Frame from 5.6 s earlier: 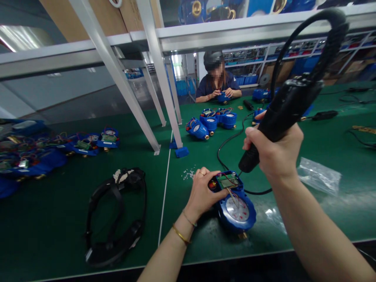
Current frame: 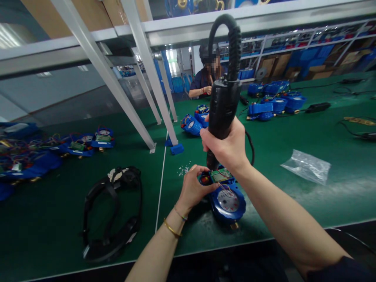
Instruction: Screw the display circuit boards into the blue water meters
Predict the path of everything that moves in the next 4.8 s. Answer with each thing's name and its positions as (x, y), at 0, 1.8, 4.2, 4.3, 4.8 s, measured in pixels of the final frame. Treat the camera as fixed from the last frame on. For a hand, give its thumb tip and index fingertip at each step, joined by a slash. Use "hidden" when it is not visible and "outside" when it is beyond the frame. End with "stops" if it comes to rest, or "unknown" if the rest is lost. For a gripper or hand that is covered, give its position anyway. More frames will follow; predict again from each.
black electric screwdriver: (222, 116) (234, 187) (267, 135) (271, 111) (234, 120)
left hand: (219, 184)/(210, 174) (187, 198)/(193, 192) (209, 193)/(195, 174) (215, 190)/(202, 167) (220, 185)/(212, 173)
right hand: (201, 132)/(209, 124) (230, 176)/(240, 150) (244, 125)/(257, 109) (229, 123)/(240, 110) (208, 133)/(215, 123)

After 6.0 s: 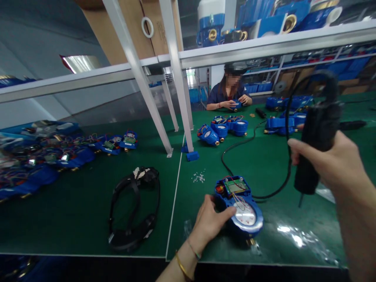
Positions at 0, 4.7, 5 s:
black electric screwdriver: (317, 145) (316, 204) (316, 204)
blue water meter: (241, 208) (239, 137) (239, 137)
blue water meter: (129, 142) (205, 188) (242, 214)
green display circuit board: hidden (179, 181) (224, 189)
left hand: (234, 207)/(220, 200) (183, 164)/(179, 170) (238, 179)/(237, 181)
right hand: (288, 143)/(301, 139) (251, 180)/(245, 169) (250, 210)/(244, 197)

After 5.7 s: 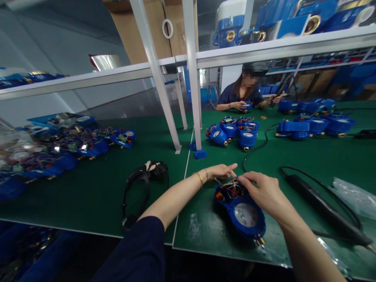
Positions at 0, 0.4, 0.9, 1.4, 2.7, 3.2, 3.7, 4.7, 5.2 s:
blue water meter: (241, 210) (240, 211) (251, 213) stops
green display circuit board: (226, 181) (226, 180) (224, 184) (224, 186) (241, 184) (247, 178) (253, 178) hidden hidden
small blue plastic tray: (200, 154) (200, 154) (200, 154) (200, 154) (200, 154) (200, 154) (200, 154) (187, 163) (160, 208)
left hand: (238, 165)/(234, 174) (231, 173)/(228, 168) (230, 179)/(227, 175) (230, 182)/(225, 173) (247, 182)/(248, 174) (236, 201)/(231, 201) (201, 213)/(195, 202) (179, 159)/(179, 170) (176, 186)/(170, 203)
right hand: (239, 177)/(236, 184) (239, 182)/(233, 182) (239, 188)/(233, 184) (239, 188)/(233, 187) (248, 181)/(246, 186) (259, 177)/(257, 184) (262, 176)/(260, 179) unknown

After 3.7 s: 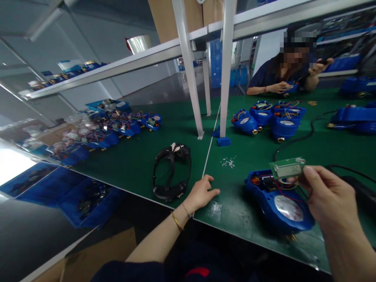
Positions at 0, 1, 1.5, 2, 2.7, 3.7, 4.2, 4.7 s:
green display circuit board: (288, 168) hidden hidden (291, 176) (286, 169) (278, 160) stops
small blue plastic tray: (224, 142) (212, 145) (185, 182) (221, 190) (227, 164) (268, 156) (270, 157) (272, 158)
left hand: (221, 194)/(216, 184) (204, 141)/(202, 151) (200, 165)/(194, 179) (218, 176)/(218, 187) (224, 162)/(222, 175) (270, 160)/(260, 173) (272, 161)/(267, 171) (276, 163)/(268, 172)

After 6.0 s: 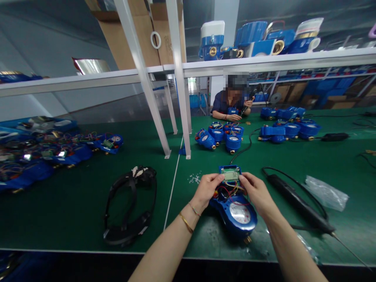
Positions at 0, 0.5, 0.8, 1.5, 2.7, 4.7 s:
black electric screwdriver: (298, 201) (298, 201) (298, 201) (298, 201) hidden (342, 185)
green display circuit board: (231, 175) (230, 178) (230, 178) (236, 190) (231, 188) (230, 185)
small blue plastic tray: (230, 172) (229, 176) (230, 176) (234, 189) (229, 188) (230, 185)
left hand: (227, 175)/(229, 180) (233, 184)/(231, 182) (234, 183)/(231, 182) (226, 198)/(217, 190) (228, 200)/(219, 190) (222, 215)/(214, 212)
right hand: (238, 175)/(237, 180) (233, 180)/(238, 184) (233, 180)/(240, 184) (239, 184)/(238, 186) (233, 185)/(245, 185) (296, 176)/(301, 168)

